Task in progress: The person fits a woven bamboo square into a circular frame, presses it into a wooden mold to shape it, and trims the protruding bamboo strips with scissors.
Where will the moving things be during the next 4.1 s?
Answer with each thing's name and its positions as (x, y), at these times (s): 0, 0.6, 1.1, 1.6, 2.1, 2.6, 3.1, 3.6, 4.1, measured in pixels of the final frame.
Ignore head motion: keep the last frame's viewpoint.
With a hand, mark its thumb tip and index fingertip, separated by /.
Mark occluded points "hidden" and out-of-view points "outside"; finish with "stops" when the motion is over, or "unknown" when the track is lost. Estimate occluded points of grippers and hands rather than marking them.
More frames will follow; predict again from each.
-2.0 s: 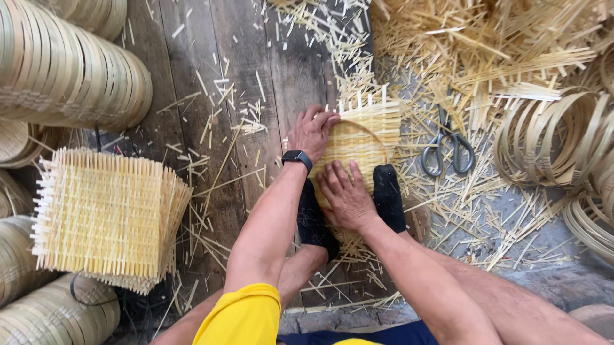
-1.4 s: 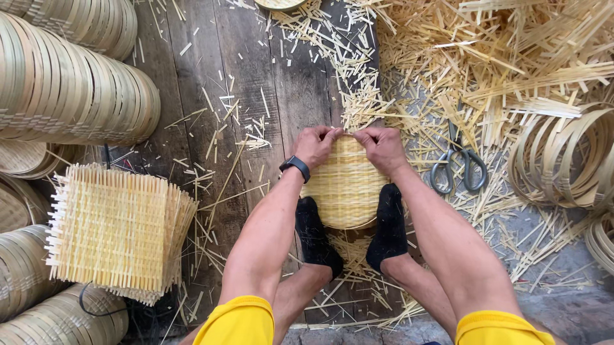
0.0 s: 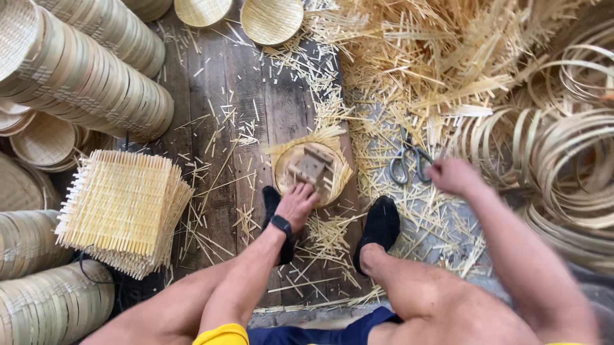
woven bamboo tray with rim: (310, 172) (315, 168) (320, 159) (317, 168) (320, 173) (325, 175) stops
round wooden mold: (312, 168) (319, 166) (322, 160) (317, 168) (322, 172) (328, 173) (332, 175) (331, 181) (328, 175)
large metal scissors: (409, 155) (409, 155) (409, 178) (381, 162) (387, 182) (380, 171) (370, 169) stops
left hand: (308, 204)/(317, 195) (332, 178)/(317, 146) (332, 179)/(331, 146) (334, 185)/(298, 153) (336, 188)/(307, 149) (340, 189)/(314, 150) (335, 196)/(326, 151) (328, 204)/(338, 161) (331, 190)/(311, 152)
right hand: (427, 170)/(435, 177) (402, 168)/(404, 165) (397, 186)/(405, 195) (363, 161)/(363, 173) (381, 189)/(399, 188) (387, 175)/(399, 171) (377, 174)/(395, 169) (376, 175)/(385, 163) (375, 175)/(390, 164)

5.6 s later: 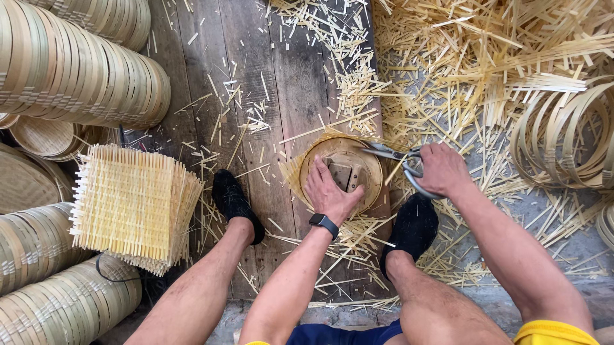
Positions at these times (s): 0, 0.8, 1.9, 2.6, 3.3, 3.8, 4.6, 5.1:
woven bamboo tray with rim: (341, 174) (344, 178) (346, 178) (343, 179) (346, 183) (345, 174) (357, 188) (355, 183)
round wooden mold: (343, 176) (348, 182) (348, 177) (345, 180) (347, 185) (345, 171) (355, 189) (353, 185)
large metal scissors: (401, 158) (403, 158) (401, 155) (399, 159) (433, 143) (473, 172) (449, 138) (449, 138)
left hand: (360, 189)/(313, 155) (346, 210)/(349, 155) (351, 199)/(353, 152) (344, 204)/(365, 171) (360, 212)/(372, 172) (365, 171)/(331, 146) (359, 144)/(353, 141) (314, 170)/(312, 171)
right hand: (407, 172)/(425, 158) (417, 163)/(427, 158) (413, 161)/(428, 153) (414, 161)/(424, 158) (438, 159)/(449, 165) (453, 184)/(464, 183) (388, 172)/(393, 174) (390, 184)/(395, 183)

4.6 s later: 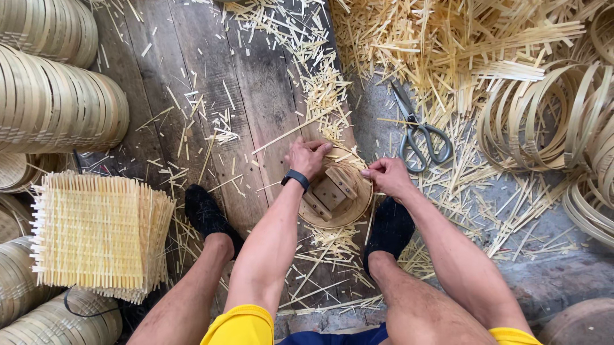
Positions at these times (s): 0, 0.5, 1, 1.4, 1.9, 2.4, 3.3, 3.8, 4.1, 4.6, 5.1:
woven bamboo tray with rim: (333, 190) (331, 185) (330, 186) (321, 168) (322, 162) (316, 168) (266, 165) (183, 87) (172, 86) (172, 78) (172, 78)
round wooden mold: (331, 191) (329, 187) (327, 182) (319, 168) (333, 179) (350, 178) (379, 190) (380, 189) (379, 187) (333, 159) (340, 168)
left hand: (331, 146)/(324, 144) (290, 176)/(288, 177) (290, 182)/(290, 183) (301, 195)/(305, 192) (308, 187)/(305, 165) (282, 169)/(292, 158) (314, 164)/(295, 152) (205, 120)/(209, 111) (193, 122)/(194, 110) (163, 223)/(107, 202) (117, 236)/(118, 224)
right hand: (362, 171)/(367, 172) (365, 182)/(370, 181) (365, 183)/(367, 176) (354, 186)/(353, 189) (340, 182)/(349, 161) (366, 180)/(350, 166) (401, 194)/(386, 182) (405, 195)/(392, 185) (403, 193)/(394, 183) (350, 179)/(348, 151) (382, 163)/(376, 163)

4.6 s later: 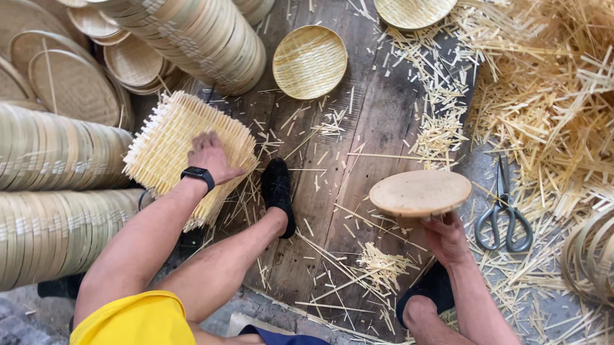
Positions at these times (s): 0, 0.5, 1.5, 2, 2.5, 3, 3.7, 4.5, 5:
round wooden mold: (419, 195) (422, 206) (401, 195) (394, 198) hidden hidden hidden hidden hidden
woven bamboo square: (187, 153) (181, 152) (169, 129) (310, 149) (408, 202) (399, 200) (408, 197) (414, 189) (406, 215)
left hand: (241, 172)/(209, 132) (202, 162)/(205, 154) (149, 153)/(155, 141) (293, 186)/(300, 174) (367, 201)/(353, 178) (357, 195)/(350, 184) (377, 244)/(409, 212) (382, 239)/(414, 205) (458, 243)/(464, 213)
right hand: (427, 220)/(433, 195) (468, 221)/(457, 218) (410, 234)/(406, 232) (451, 227)/(441, 224) (436, 223)/(441, 218) (437, 222)/(442, 221) (440, 221)/(445, 215) outside outside

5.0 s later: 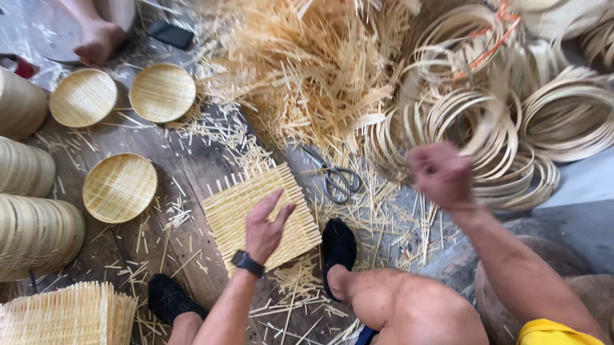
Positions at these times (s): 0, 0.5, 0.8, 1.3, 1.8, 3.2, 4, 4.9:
bamboo hoop: (422, 120) (302, 266) (297, 276) (294, 277) (247, 231) (262, 202) (261, 204) (264, 209)
left hand: (294, 207)/(282, 186) (228, 229)/(250, 226) (196, 214)/(227, 251) (200, 217)/(225, 251) (169, 220)/(191, 225) (229, 221)/(221, 216) (228, 224)/(220, 220) (232, 225)/(227, 223)
right hand: (412, 153)/(414, 158) (244, 244)/(236, 224) (232, 254)/(231, 241) (232, 253)/(234, 240) (272, 171)/(267, 190) (294, 185)/(296, 179) (294, 186)/(296, 179) (294, 191)/(299, 183)

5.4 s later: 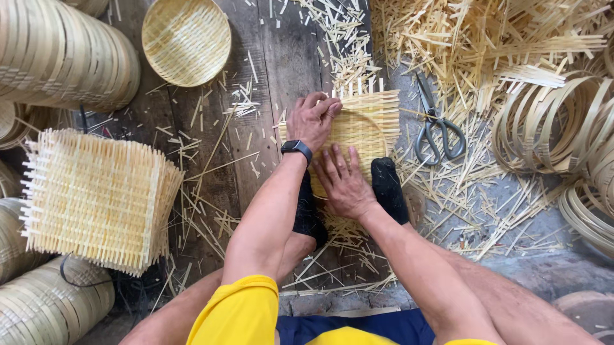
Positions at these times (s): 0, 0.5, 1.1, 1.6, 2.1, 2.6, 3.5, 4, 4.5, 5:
round wooden mold: hidden hidden hidden hidden hidden hidden hidden (336, 152) (324, 154) (333, 156)
large metal scissors: (434, 125) (434, 125) (434, 125) (434, 125) (434, 125) (434, 125) (434, 125) (434, 125) (419, 136) (417, 173)
woven bamboo square: (350, 139) (347, 145) (339, 158) (332, 157) (331, 160) (333, 163) (337, 155) (333, 153) (318, 158) (326, 161)
bamboo hoop: (347, 153) (346, 157) (340, 157) (334, 155) (333, 158) (335, 161) (338, 159) (337, 163) (323, 160) (331, 160)
left hand: (339, 109)/(336, 104) (339, 112)/(335, 105) (337, 109)/(331, 110) (334, 100)/(326, 110) (334, 102)/(325, 113) (285, 129)/(280, 131) (334, 137)/(309, 104) (316, 187)/(333, 174) (341, 166)/(307, 129) (335, 174)/(344, 136)
right hand: (325, 191)/(316, 158) (326, 194)/(316, 163) (349, 115)/(349, 109) (356, 111)/(362, 115) (359, 108)/(362, 138) (300, 126)/(312, 119) (428, 127)/(435, 126) (448, 184)/(451, 184) (414, 165)/(431, 149) (404, 186)/(419, 186)

